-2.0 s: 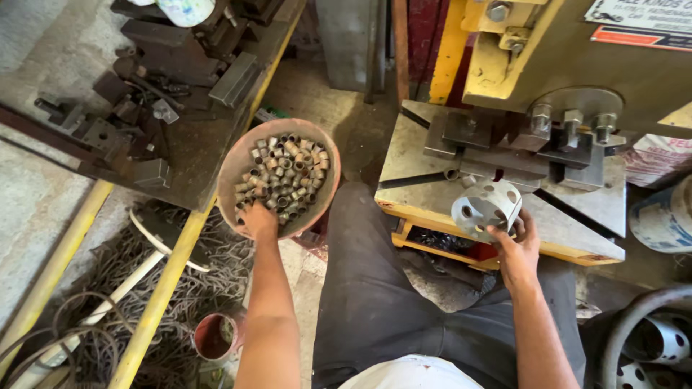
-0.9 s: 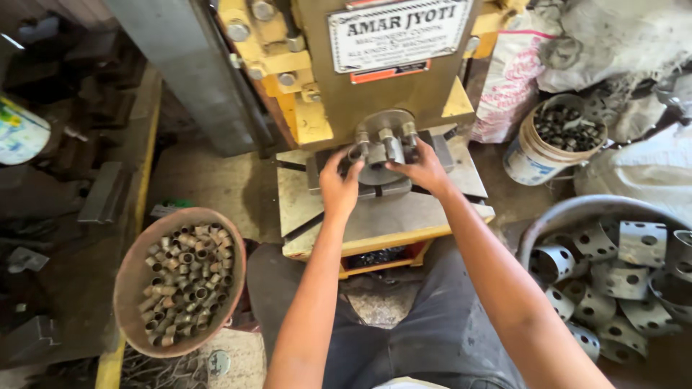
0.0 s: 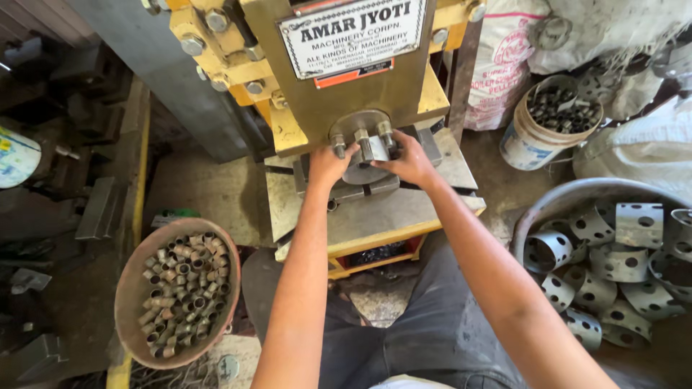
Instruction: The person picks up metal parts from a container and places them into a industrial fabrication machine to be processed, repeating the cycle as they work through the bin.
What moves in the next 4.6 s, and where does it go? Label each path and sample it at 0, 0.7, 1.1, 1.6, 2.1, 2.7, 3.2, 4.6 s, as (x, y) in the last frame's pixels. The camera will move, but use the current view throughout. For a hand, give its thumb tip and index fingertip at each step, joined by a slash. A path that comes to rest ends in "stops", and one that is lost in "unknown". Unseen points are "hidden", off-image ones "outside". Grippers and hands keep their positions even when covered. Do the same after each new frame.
left hand: (358, 146)/(343, 148) (360, 145)/(348, 147) (360, 143)/(346, 142) (354, 172)/(335, 147) (355, 167)/(333, 142) (353, 143)/(340, 152) (351, 155)/(333, 144) (346, 171)/(327, 146)

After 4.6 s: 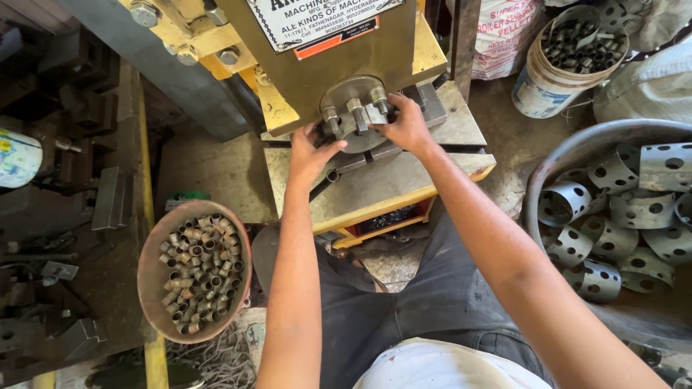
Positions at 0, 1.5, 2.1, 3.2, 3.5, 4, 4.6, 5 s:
perforated steel cylinder: (363, 125) outside hidden hidden hidden hidden hidden hidden
perforated steel cylinder: outside outside outside (672, 200) (571, 232) (389, 203) (369, 237) (384, 234)
left hand: (342, 143)/(320, 118) (441, 220)/(447, 202) (348, 220)/(349, 209) unknown
right hand: (371, 125)/(381, 107) outside outside (628, 227)/(634, 218) (588, 238)/(584, 238) (389, 219)/(381, 204) (389, 257)/(384, 256) (406, 247)/(403, 189)

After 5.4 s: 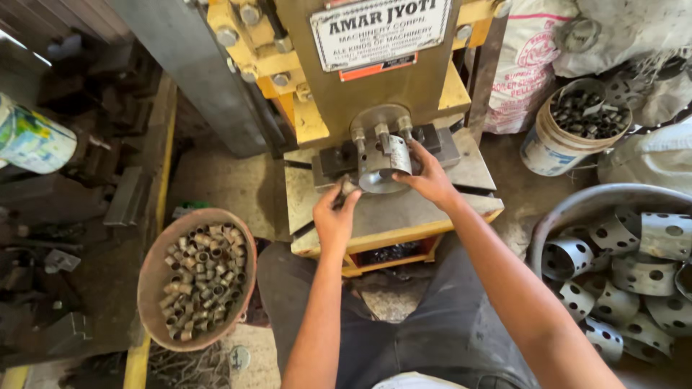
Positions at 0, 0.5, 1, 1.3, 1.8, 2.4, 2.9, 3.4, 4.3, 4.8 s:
perforated steel cylinder: (384, 164) (381, 155) (386, 156) (385, 158) (385, 155) (386, 155) (385, 156) (386, 155) (381, 176) (365, 242)
small metal bushing: (348, 188) (354, 153) hidden hidden hidden hidden hidden hidden hidden (347, 226)
left hand: (357, 193)/(345, 179) (363, 160)/(351, 149) (376, 145)/(367, 147) (372, 146)/(355, 148) (374, 143)/(362, 145) (373, 165)/(364, 149) (369, 170)/(356, 150) (369, 166)/(352, 139) (366, 203)/(337, 160) (261, 263)/(239, 254)
right hand: (393, 177)/(406, 137) (387, 162)/(398, 134) (393, 163)/(399, 140) (392, 162)/(397, 136) (389, 160)/(398, 137) (389, 160)/(400, 135) (389, 161)/(398, 138) (391, 160)/(398, 141) (393, 198)/(416, 155) (389, 250)/(388, 227)

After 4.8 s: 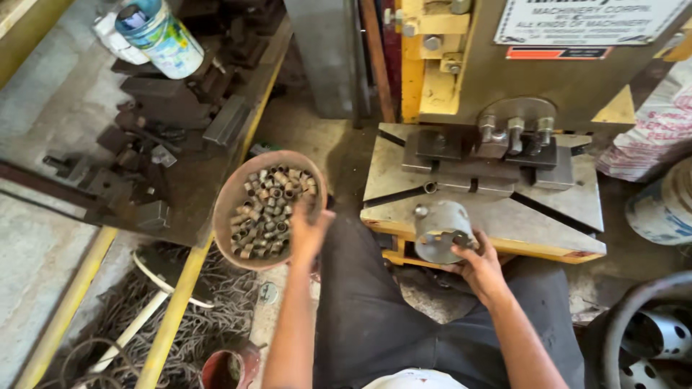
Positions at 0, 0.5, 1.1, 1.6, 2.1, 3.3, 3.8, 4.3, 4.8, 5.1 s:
perforated steel cylinder: (443, 231) (484, 208) (479, 163) stops
small metal bushing: (422, 212) (470, 179) hidden hidden hidden hidden hidden hidden hidden hidden
small metal bushing: hidden hidden (267, 197) (439, 152) hidden hidden hidden hidden hidden hidden
left hand: (329, 216)/(312, 201) (267, 235)/(246, 221) (281, 198)/(266, 194) (458, 154)/(449, 144) (477, 144)/(457, 136) (473, 144)/(456, 145) (476, 141)/(459, 148) (455, 162)/(451, 121) stops
right hand: (457, 249)/(462, 227) (484, 230)/(502, 210) (489, 184)/(512, 156) (494, 171)/(508, 151) (488, 171)/(516, 144) (490, 166)/(515, 138) (489, 165)/(513, 140) (492, 163)/(512, 142) (491, 164)/(509, 150) (489, 164)/(510, 151)

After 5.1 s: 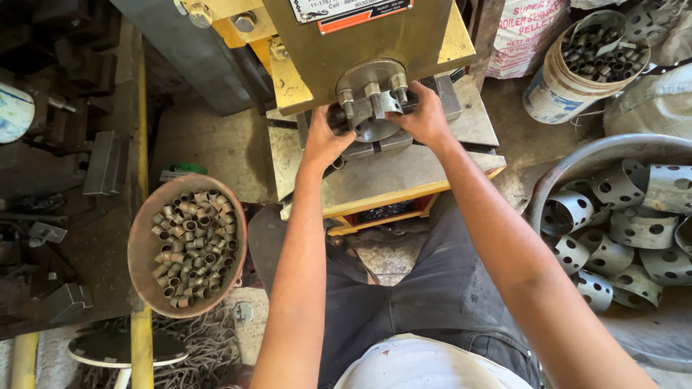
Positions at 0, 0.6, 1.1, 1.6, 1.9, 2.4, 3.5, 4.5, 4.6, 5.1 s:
perforated steel cylinder: (377, 115) (372, 149) (358, 202) (367, 195) (366, 191) (367, 188) (378, 116) stops
small metal bushing: hidden hidden hidden hidden hidden (229, 284) (329, 123) hidden hidden hidden
left hand: (353, 132)/(332, 90) (349, 176)/(325, 140) (212, 268)/(185, 265) (205, 274)/(197, 270) (210, 273)/(192, 261) (235, 282)/(225, 273) (349, 112)/(333, 106) (367, 99)/(354, 107) (367, 99)/(355, 107) (368, 100)/(351, 99)
right hand: (387, 116)/(401, 95) (382, 181)/(394, 133) (372, 219)/(376, 179) (379, 215)/(391, 179) (379, 211)/(392, 173) (382, 209)/(397, 170) (394, 125)/(403, 84) (393, 122)/(399, 83) (392, 120)/(399, 81) (388, 118)/(404, 95)

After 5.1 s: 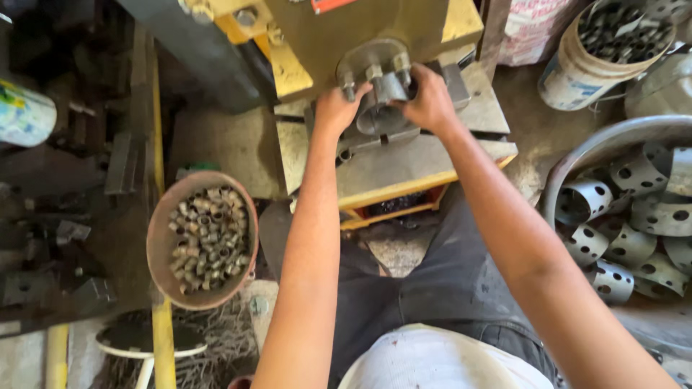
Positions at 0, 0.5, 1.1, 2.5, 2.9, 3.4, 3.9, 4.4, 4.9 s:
perforated steel cylinder: (383, 105) (381, 102) (382, 101) (351, 168) (355, 195) (370, 174) (386, 98) stops
small metal bushing: hidden hidden hidden hidden (329, 186) (339, 169) hidden hidden hidden
small metal bushing: hidden hidden hidden hidden hidden (228, 241) (345, 114) hidden hidden
left hand: (369, 87)/(351, 87) (370, 85)/(356, 95) (368, 119)/(338, 81) (336, 195)/(312, 154) (243, 248)/(218, 239) (231, 235)/(225, 233) (350, 119)/(341, 98) (374, 83)/(357, 92) (372, 84)/(357, 85)
right hand: (389, 104)/(404, 79) (386, 102)/(397, 75) (385, 101)/(396, 77) (369, 186)/(383, 148) (368, 212)/(370, 177) (382, 193)/(392, 154) (396, 105)/(404, 76) stops

